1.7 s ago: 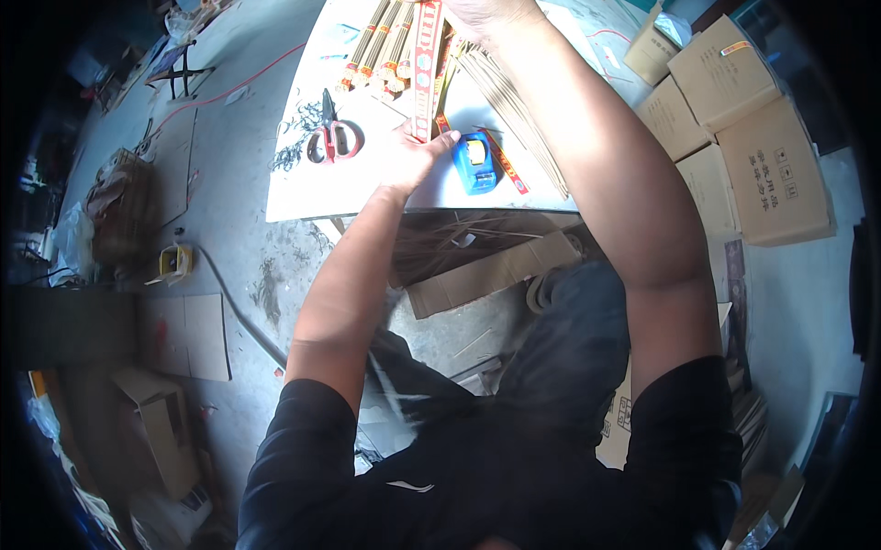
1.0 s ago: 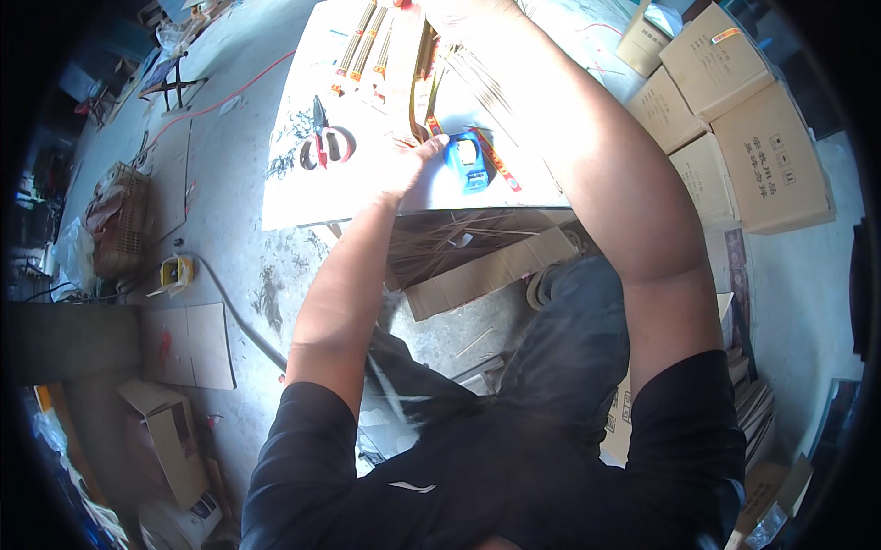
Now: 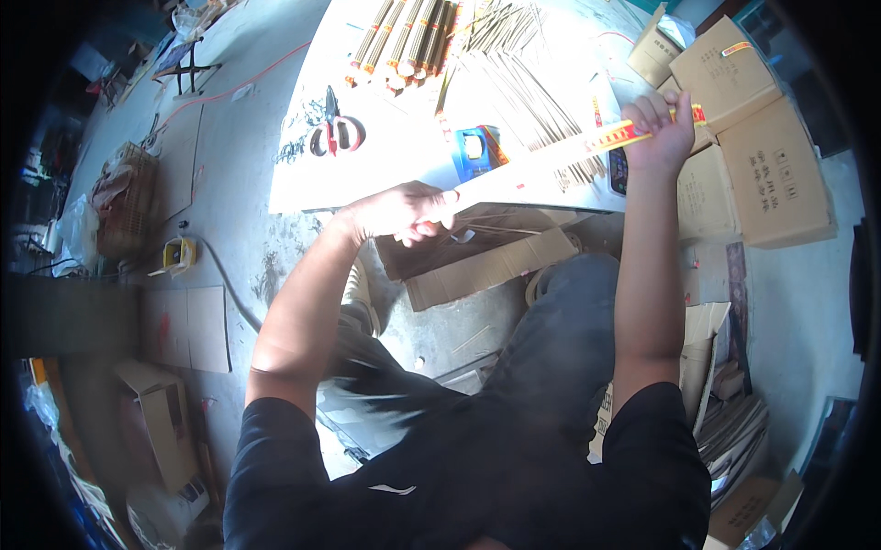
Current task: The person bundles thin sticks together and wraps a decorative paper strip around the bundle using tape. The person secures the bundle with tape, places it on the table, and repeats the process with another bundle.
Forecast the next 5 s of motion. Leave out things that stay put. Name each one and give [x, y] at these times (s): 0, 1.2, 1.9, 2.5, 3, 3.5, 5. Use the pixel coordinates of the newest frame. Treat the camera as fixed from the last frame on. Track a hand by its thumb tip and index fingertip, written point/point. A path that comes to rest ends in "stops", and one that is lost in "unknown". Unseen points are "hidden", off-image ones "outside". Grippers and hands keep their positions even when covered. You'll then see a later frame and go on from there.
long red and yellow paper strips: [557, 158] [419, 245] [423, 257] stops
left hand: [458, 203]/[448, 222] [430, 278]/[440, 297] [431, 283]/[450, 299] stops
right hand: [681, 90]/[666, 100] [448, 115]/[462, 124] [459, 347]/[458, 339] [455, 354]/[451, 344] stops

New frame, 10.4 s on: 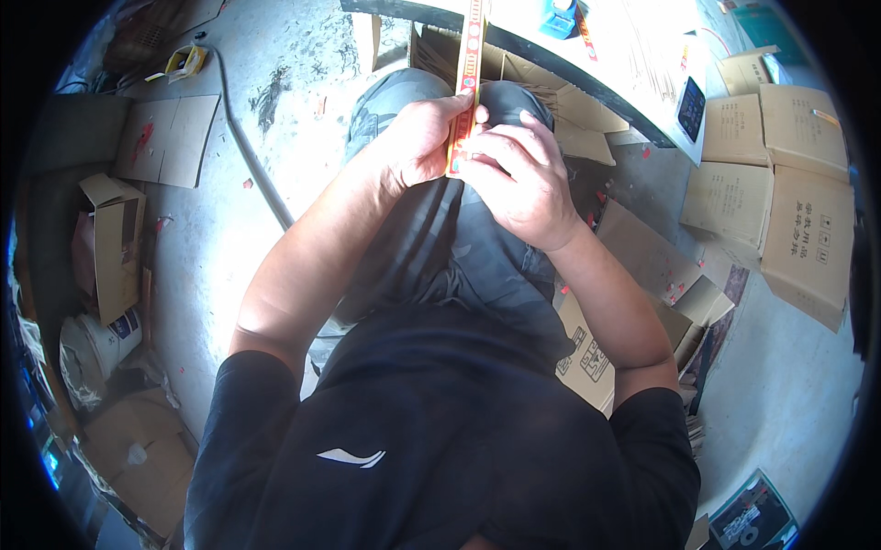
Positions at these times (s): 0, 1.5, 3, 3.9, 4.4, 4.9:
long red and yellow paper strips: [471, 60] [471, 49] [487, 17] [473, 12] [489, 13] [490, 13]
left hand: [466, 93]/[486, 114] [453, 92]/[462, 115] [448, 31]/[454, 59] [447, 39]/[446, 57] [461, 41]/[464, 56] [464, 42]/[468, 58]
right hand: [475, 175]/[468, 169] [494, 82]/[468, 100] outside outside [590, 55]/[588, 54] [599, 50]/[594, 50]

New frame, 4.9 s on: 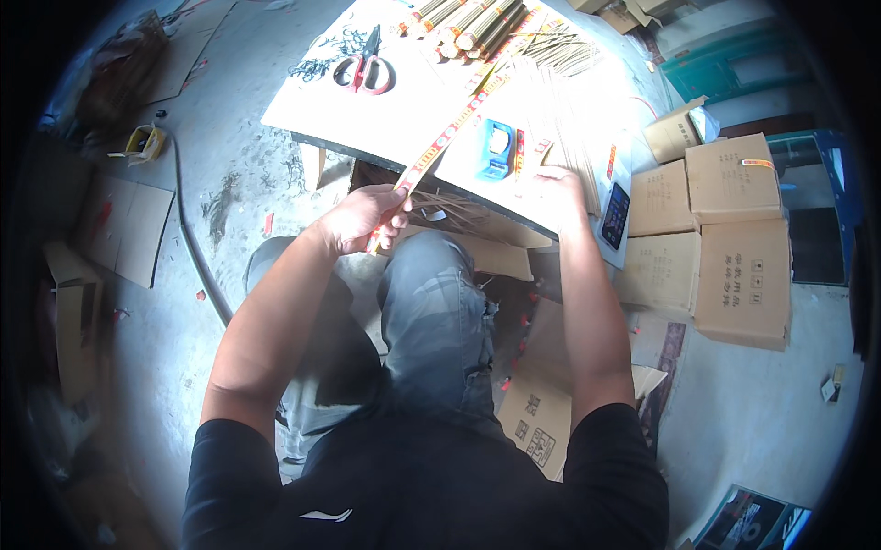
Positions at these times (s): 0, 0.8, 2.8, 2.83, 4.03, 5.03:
short red and yellow paper label: [540, 159] [409, 206] stops
left hand: [404, 190]/[407, 207] [406, 184]/[426, 198] stops
right hand: [530, 175]/[525, 174] [407, 218]/[406, 225] [405, 226]/[406, 226] [404, 226]/[406, 226] [401, 228]/[407, 225] [397, 226]/[406, 228]

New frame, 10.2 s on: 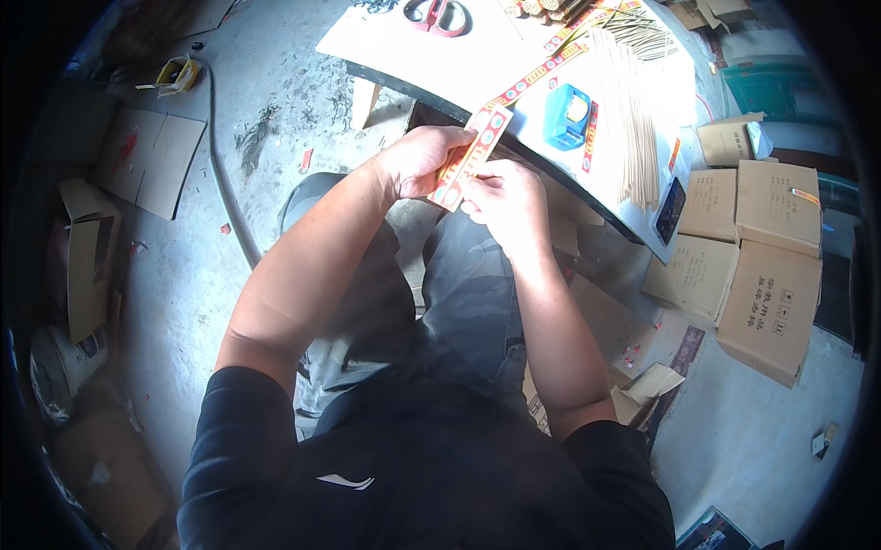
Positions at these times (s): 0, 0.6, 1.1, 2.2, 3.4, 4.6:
long red and yellow paper strips: [496, 104] [501, 102] [502, 101] [489, 113] [492, 124] [498, 127]
short red and yellow paper label: [475, 159] [475, 160] [475, 159] [619, 161] stops
left hand: [470, 136]/[488, 152] [470, 138]/[488, 155] [470, 135]/[488, 153] [455, 147]/[450, 169] [453, 174]/[442, 182] [475, 153]/[469, 175]
right hand: [463, 178]/[463, 182] [461, 182]/[468, 177] [460, 182]/[464, 180] [474, 125]/[461, 135] [498, 116]/[492, 118] [507, 93]/[504, 94]

